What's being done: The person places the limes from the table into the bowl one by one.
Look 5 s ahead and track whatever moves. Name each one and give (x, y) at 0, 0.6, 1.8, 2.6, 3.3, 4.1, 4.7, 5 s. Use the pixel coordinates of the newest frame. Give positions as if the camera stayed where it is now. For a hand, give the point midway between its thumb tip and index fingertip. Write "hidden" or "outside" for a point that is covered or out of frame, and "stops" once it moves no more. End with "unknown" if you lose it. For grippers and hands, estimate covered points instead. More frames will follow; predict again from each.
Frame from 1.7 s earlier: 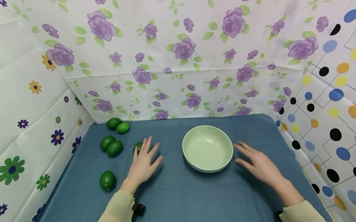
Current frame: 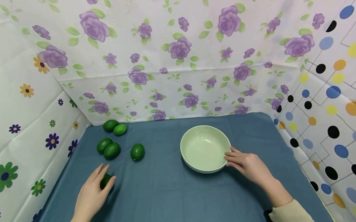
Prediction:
dark green lime: (106, 184) (106, 184) (105, 184) (109, 183) (119, 173) (136, 163) (151, 157) (161, 155)
left hand: (113, 168) (112, 174) (112, 175) (116, 173) (124, 165) (140, 155) (155, 153) (166, 151)

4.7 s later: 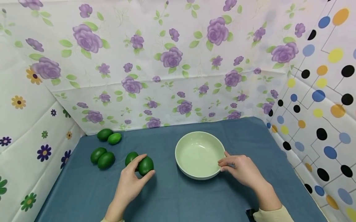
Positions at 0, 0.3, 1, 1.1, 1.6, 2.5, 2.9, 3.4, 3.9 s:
dark green lime: (145, 166) (155, 163) (170, 162) (170, 162) (171, 163) (179, 160) (181, 158) (186, 158) (188, 158)
left hand: (150, 161) (161, 159) (175, 157) (175, 158) (176, 158) (183, 156) (186, 154) (191, 154) (193, 154)

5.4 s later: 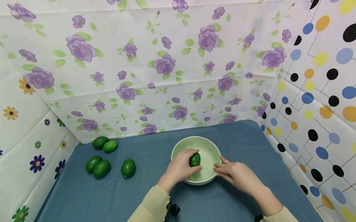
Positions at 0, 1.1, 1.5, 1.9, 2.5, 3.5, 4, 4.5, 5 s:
dark green lime: (194, 160) (202, 158) (204, 160) (206, 161) stops
left hand: (198, 157) (205, 156) (206, 159) (209, 160) (209, 158) (207, 154) (201, 151) (198, 150) (192, 152)

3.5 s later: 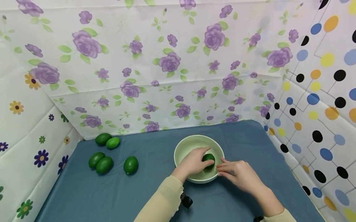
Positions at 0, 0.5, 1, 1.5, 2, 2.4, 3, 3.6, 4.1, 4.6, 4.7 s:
left hand: (210, 153) (204, 149) (201, 149) (195, 151) (182, 147) (162, 152) (139, 160) (138, 161) (136, 160) (135, 162) (135, 162)

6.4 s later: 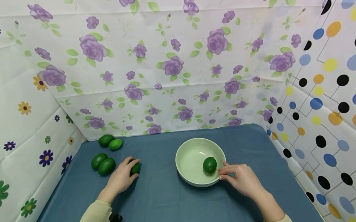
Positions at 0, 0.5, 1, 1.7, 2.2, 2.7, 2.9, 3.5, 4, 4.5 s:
dark green lime: (133, 168) (133, 168) (134, 168) (133, 168) (134, 168) (134, 168) (134, 168) (134, 169) (135, 167) (142, 163)
left hand: (139, 166) (139, 166) (139, 166) (138, 166) (138, 166) (138, 166) (138, 166) (138, 166) (140, 165) (148, 163)

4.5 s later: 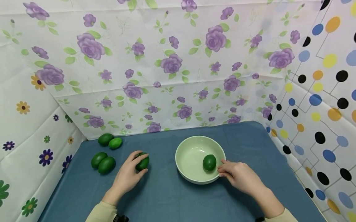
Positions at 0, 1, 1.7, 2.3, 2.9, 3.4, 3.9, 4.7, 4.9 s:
dark green lime: (142, 162) (156, 159) (175, 158) (184, 163) (189, 163) (191, 162) (193, 163) (196, 166) (197, 166)
left hand: (148, 161) (162, 160) (179, 158) (188, 162) (192, 161) (194, 161) (196, 161) (200, 163) (200, 164)

